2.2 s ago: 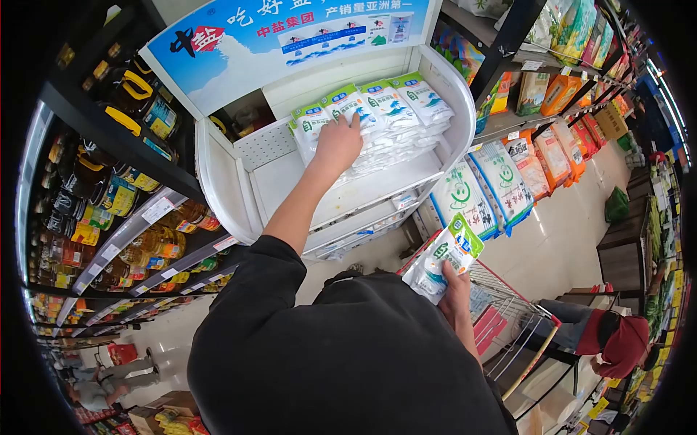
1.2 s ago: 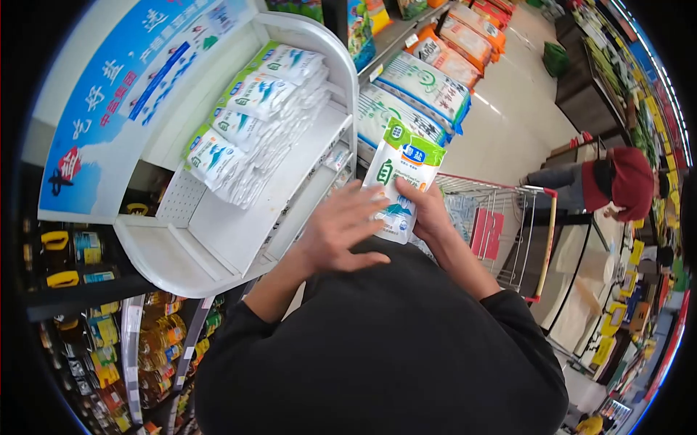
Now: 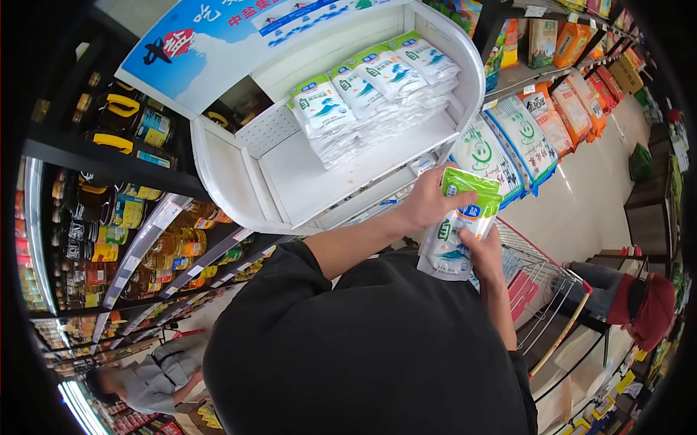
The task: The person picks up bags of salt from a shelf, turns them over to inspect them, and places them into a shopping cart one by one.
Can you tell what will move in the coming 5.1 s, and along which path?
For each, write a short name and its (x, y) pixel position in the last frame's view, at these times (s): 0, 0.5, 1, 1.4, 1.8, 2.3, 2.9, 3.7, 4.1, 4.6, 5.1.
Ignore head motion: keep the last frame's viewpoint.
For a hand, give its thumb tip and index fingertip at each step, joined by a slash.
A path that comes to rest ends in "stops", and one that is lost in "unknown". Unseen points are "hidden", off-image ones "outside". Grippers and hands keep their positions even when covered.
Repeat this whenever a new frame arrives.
green and white salt bag: (320, 107) (320, 107) (321, 104) (323, 100) (334, 118) (455, 216) (463, 219) (459, 223) stops
left hand: (474, 196)/(473, 185) (306, 107)/(291, 106) (292, 102)/(295, 106) (321, 89)/(320, 91) (327, 125)/(331, 118) (453, 222)/(457, 214) (458, 218)/(451, 214) (449, 228)/(439, 227) (447, 228)/(440, 226) (425, 178)/(416, 175) (363, 128)/(328, 100)
right hand: (460, 229)/(460, 215) (476, 218)/(472, 208) (476, 213)/(468, 205) (475, 212)/(469, 204) (479, 216)/(474, 208) (488, 214)/(463, 199) (469, 221)/(469, 202) (465, 227)/(464, 204) stops

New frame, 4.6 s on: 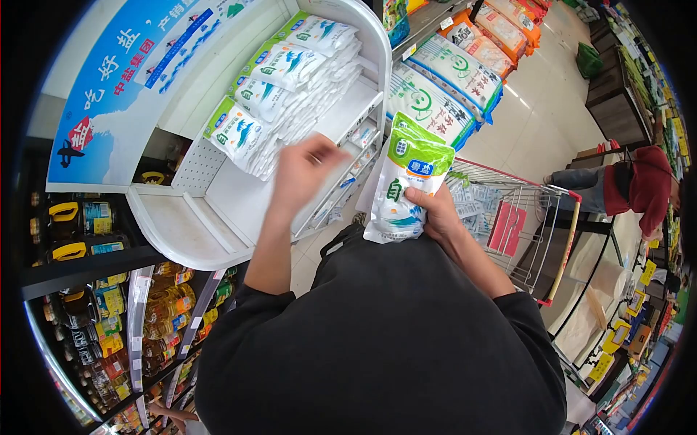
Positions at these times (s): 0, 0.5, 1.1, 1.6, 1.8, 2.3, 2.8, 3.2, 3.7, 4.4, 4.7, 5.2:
bunch of green and white salt bags: (407, 179) (403, 179) (395, 180) (386, 183) (398, 176) (406, 172) (404, 180) (399, 185) (398, 184) (413, 183) (426, 184) (437, 187)
green and white salt bag: (408, 186) (405, 186) (401, 183) (391, 186) hidden hidden hidden hidden hidden hidden hidden hidden
green and white salt bag: (234, 128) (234, 128) (225, 134) (280, 163) (377, 197) (406, 182) (408, 185) (402, 193) (400, 189) hidden hidden hidden
green and white salt bag: (284, 64) (284, 64) (284, 64) (284, 64) (284, 64) (284, 64) (284, 64) (280, 62) (252, 57) (424, 182) (438, 183) (445, 185)
green and white salt bag: (320, 34) (320, 34) (320, 34) (320, 34) (320, 34) (320, 34) (320, 34) (320, 34) (320, 34) (320, 34) (326, 34) (296, 14)
left hand: (346, 157)/(337, 157) (276, 130)/(234, 117) (252, 156)/(242, 136) (286, 183)/(283, 153) (384, 228)/(394, 219) (388, 226)/(400, 219) (317, 120)/(301, 96) (300, 83)/(288, 61) (233, 83)/(223, 63) (381, 193)/(395, 164) (341, 52)/(324, 25) (282, 14)/(287, 9)
right hand: (407, 192)/(403, 167) (406, 193)/(400, 167) (400, 191)/(396, 168) (393, 188)/(388, 169) (416, 176)/(397, 170) (455, 167)/(417, 156) (422, 175)/(408, 168) (414, 187)/(408, 169) (414, 183)/(405, 170) (438, 173)/(413, 165) (452, 178)/(431, 167) (459, 183)/(439, 170)

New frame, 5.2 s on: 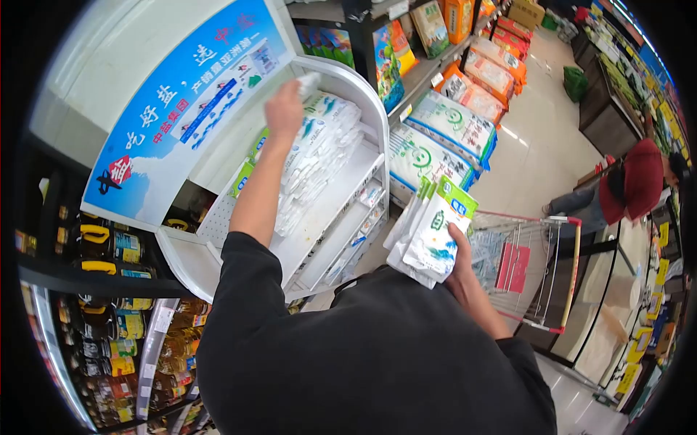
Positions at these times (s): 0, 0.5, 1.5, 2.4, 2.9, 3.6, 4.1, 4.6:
bunch of green and white salt bags: (431, 232) (422, 233) (467, 261) (464, 270) hidden hidden hidden hidden
green and white salt bag: (305, 86) (420, 218) (466, 262) hidden hidden hidden hidden hidden
green and white salt bag: (253, 191) (253, 191) (253, 191) (253, 191) (253, 191) (249, 199) (334, 190) (438, 215)
left hand: (294, 89)/(298, 84) (411, 259)/(424, 250) (409, 260)/(413, 248) (385, 264)/(379, 260) (294, 189)/(277, 180) (241, 201)/(233, 205) (329, 210)/(319, 199) (296, 168)/(270, 152)
right hand: (449, 226)/(432, 217) (439, 225)/(415, 219) (474, 257)/(467, 258) (466, 274)/(465, 274) (473, 268)/(469, 269) (396, 225)/(393, 223) (388, 218)/(383, 204) (441, 214)/(438, 206)

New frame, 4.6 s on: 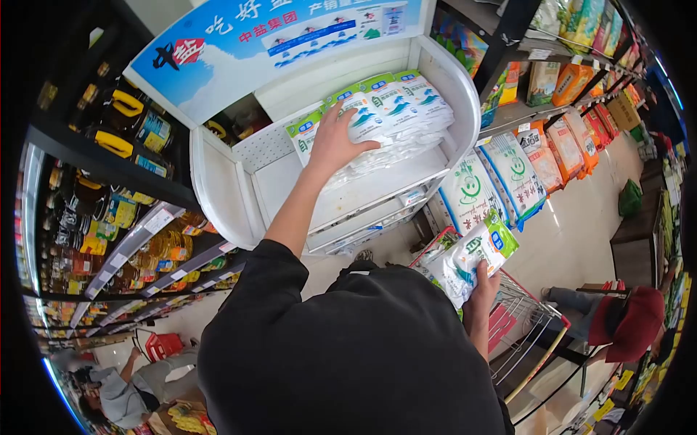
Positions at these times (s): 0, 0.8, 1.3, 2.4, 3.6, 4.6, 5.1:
green and white salt bag: (357, 113) (355, 115) (465, 225) (462, 270) hidden hidden hidden
green and white salt bag: (391, 101) (391, 101) (391, 101) (386, 99) (470, 264) (464, 262) hidden
green and white salt bag: (424, 95) (424, 95) (424, 95) (424, 95) (425, 101) (447, 130) (466, 269)
left hand: (373, 142)/(356, 112) (356, 119)/(355, 116) (437, 255)/(452, 243) (400, 121)/(396, 115) (440, 126)/(432, 103) (445, 170)/(452, 149) (459, 302)/(477, 293)
right hand: (479, 261)/(479, 251) (470, 263)/(471, 252) (495, 233)/(461, 220) (471, 260)/(465, 248) (482, 263)/(474, 247) (490, 265)/(474, 247) (489, 272)/(477, 257)

